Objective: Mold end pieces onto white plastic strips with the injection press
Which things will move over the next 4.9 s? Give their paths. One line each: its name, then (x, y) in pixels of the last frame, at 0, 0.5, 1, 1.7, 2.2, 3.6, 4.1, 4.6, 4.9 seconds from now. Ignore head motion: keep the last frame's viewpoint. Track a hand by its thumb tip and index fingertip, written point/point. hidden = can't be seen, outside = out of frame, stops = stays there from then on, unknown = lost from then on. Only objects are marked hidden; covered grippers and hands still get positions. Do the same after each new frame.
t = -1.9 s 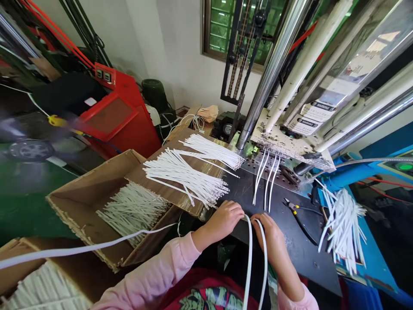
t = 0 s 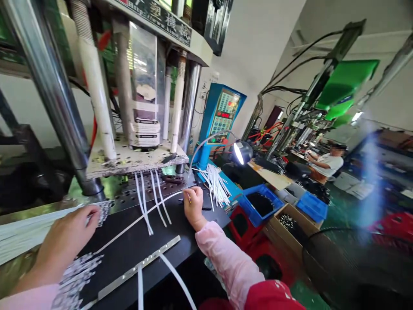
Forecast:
metal jig bar: (140, 267) (140, 267) (145, 262) (149, 261) (146, 259) (146, 269) (149, 266) stops
bunch of four white strips: (152, 200) (152, 200) (152, 200) (152, 200) (152, 200) (152, 200) (168, 220) (152, 233) (155, 229)
white plastic strip: (141, 219) (222, 218) (183, 270) (189, 258) (187, 260) (174, 273) stops
right hand: (186, 192)/(184, 191) (217, 176)/(214, 175) (169, 243)/(166, 246) (168, 242)/(167, 245) (165, 244)/(163, 249) unknown

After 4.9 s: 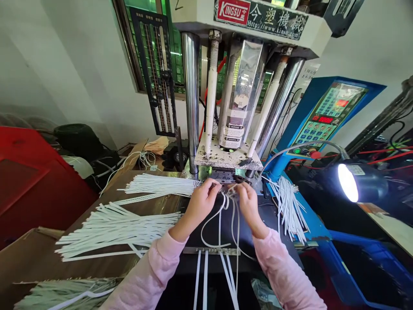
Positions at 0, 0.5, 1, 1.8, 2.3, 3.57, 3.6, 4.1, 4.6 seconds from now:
metal jig bar: (226, 186) (219, 191) (230, 194) (228, 186) hidden (225, 198) (225, 198) (225, 198) (219, 197)
bunch of four white strips: (225, 224) (221, 224) (226, 227) (219, 218) (230, 215) (287, 204) (286, 205) hidden hidden
left hand: (220, 185)/(220, 189) (203, 181)/(198, 191) (213, 179)/(211, 186) (225, 194)/(223, 206) (237, 191)/(239, 202) (198, 240)/(203, 226) (197, 243)/(203, 229) (194, 255)/(204, 249) (202, 202)/(208, 195)

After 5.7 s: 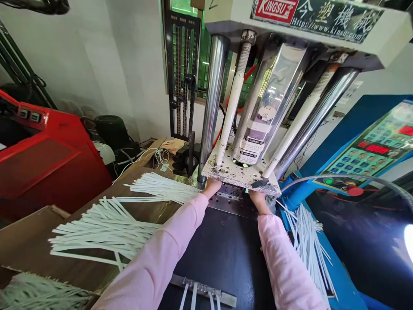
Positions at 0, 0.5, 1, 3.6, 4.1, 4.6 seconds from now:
large bundle of white strips: (106, 232) (106, 232) (106, 232) (106, 232) (106, 232) (114, 246)

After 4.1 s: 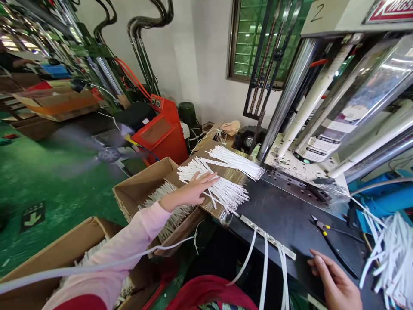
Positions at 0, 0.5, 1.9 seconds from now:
large bundle of white strips: (213, 184) (212, 184) (277, 172)
left hand: (201, 196)/(220, 179) (212, 189)/(224, 184) (291, 171)/(291, 157)
right hand: (313, 259)/(311, 251) (313, 260)/(310, 252) (259, 185)/(270, 167)

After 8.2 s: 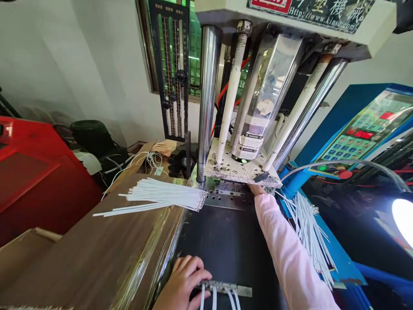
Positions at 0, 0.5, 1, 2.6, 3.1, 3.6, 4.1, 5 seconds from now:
metal jig bar: (221, 287) (216, 284) (229, 250) hidden hidden hidden hidden hidden
white plastic strip: (237, 301) (237, 301) (244, 290) hidden (244, 219) stops
white plastic strip: (203, 298) (203, 298) outside hidden (222, 218) (224, 218) stops
white plastic strip: (215, 299) (215, 299) outside hidden (226, 219) (227, 218) stops
white plastic strip: (232, 300) (232, 300) (234, 295) hidden (238, 219) (239, 220) stops
left hand: (204, 294)/(209, 282) (199, 287)/(207, 278) (212, 257)/(216, 251) unknown

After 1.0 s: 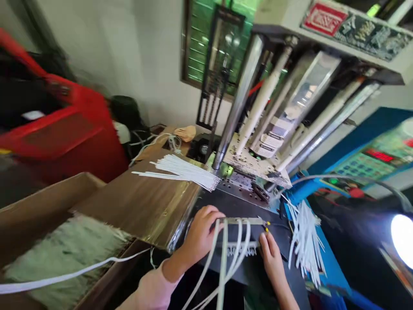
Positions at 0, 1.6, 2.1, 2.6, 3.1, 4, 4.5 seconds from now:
white plastic strip: (244, 252) hidden (248, 209) (250, 207) stops
white plastic strip: (208, 263) hidden (229, 204) (232, 202) (236, 200) stops
white plastic strip: (223, 263) hidden (232, 205) (235, 203) (239, 200) stops
white plastic strip: (236, 253) hidden (243, 207) (246, 206) (250, 205) stops

